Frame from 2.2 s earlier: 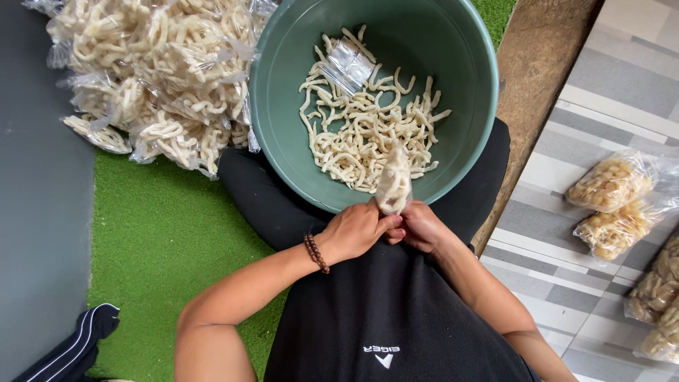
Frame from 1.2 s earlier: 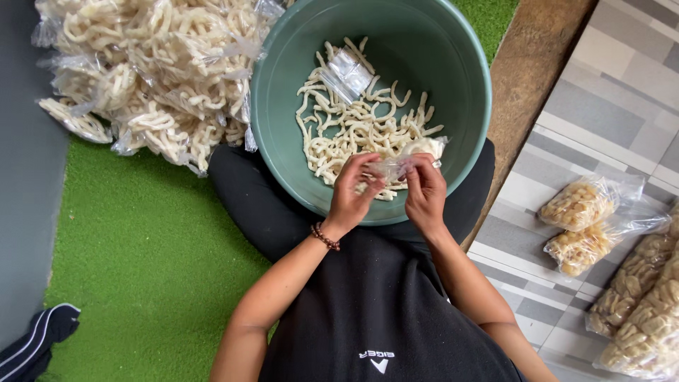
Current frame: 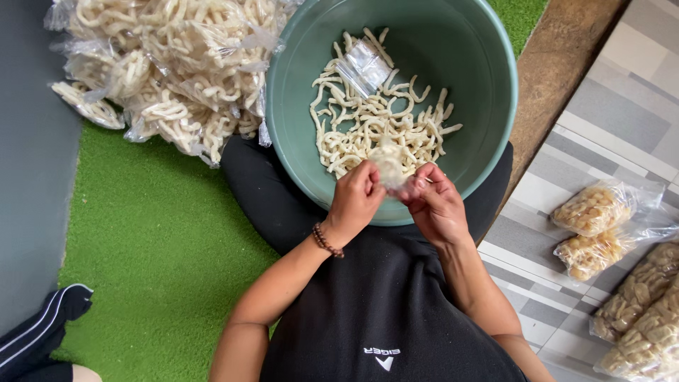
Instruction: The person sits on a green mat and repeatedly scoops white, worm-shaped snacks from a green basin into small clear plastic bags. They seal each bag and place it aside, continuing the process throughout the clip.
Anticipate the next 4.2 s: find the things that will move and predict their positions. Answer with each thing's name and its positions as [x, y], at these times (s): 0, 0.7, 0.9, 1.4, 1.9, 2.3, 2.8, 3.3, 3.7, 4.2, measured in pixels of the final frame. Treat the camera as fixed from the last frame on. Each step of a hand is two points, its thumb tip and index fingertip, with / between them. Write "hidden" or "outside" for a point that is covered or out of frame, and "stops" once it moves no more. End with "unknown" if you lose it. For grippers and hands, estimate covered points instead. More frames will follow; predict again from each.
small clear plastic bag of white snacks: [389, 170] [378, 167] [376, 170] [365, 135] [381, 140] [382, 147] [373, 139] [372, 147] [374, 168] [399, 169]
few white worm-shaped snacks: hidden hidden hidden [420, 99] [436, 105] hidden hidden hidden hidden hidden
left hand: [384, 182]/[377, 182] [378, 187]/[381, 183] [372, 179]/[372, 171] [359, 146]/[370, 126] [374, 150]/[381, 128] [378, 159]/[379, 131] [364, 148]/[373, 129] [366, 154]/[379, 140] [377, 164]/[382, 142] [395, 173]/[398, 166]
right hand: [419, 176]/[419, 176] [388, 181]/[398, 173] [390, 176]/[394, 170] [411, 112]/[424, 101] [445, 116]/[445, 108] [384, 156]/[390, 148] [428, 116]/[429, 106] [387, 164]/[382, 121] [385, 166]/[375, 158] [408, 162]/[400, 157]

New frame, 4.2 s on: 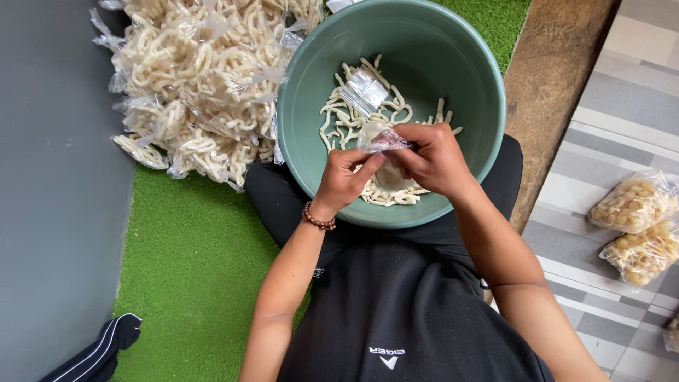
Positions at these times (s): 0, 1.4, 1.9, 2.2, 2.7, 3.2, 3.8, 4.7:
small clear plastic bag of white snacks: [385, 154] [409, 174] [403, 191] [403, 191] [409, 191] [406, 206] [412, 208] [411, 193]
left hand: [383, 159]/[386, 153] [410, 193]/[430, 178] [411, 169]/[398, 195] [409, 164]/[411, 183] [418, 167]/[430, 187] [412, 181]/[408, 201] [419, 192]/[428, 199] [405, 226]/[396, 197]
right hand: [390, 144]/[383, 142] [420, 169]/[407, 169] [428, 156]/[415, 165] [421, 151]/[410, 157] [432, 152]/[417, 139] [557, 89]/[541, 124] [440, 178]/[424, 188] [401, 223]/[406, 234]

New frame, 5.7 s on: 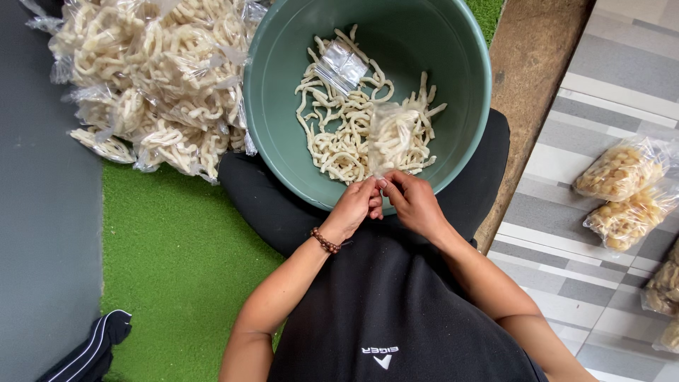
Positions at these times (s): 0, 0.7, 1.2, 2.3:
small clear plastic bag of white snacks: [392, 140] [382, 160] [399, 152] [400, 217]
left hand: [373, 178]/[380, 194] [374, 198]/[380, 188] [376, 208]/[386, 186] [394, 226]/[393, 219]
right hand: [382, 184]/[382, 186] [388, 190]/[379, 194] [391, 202]/[385, 191] [403, 230]/[399, 218]

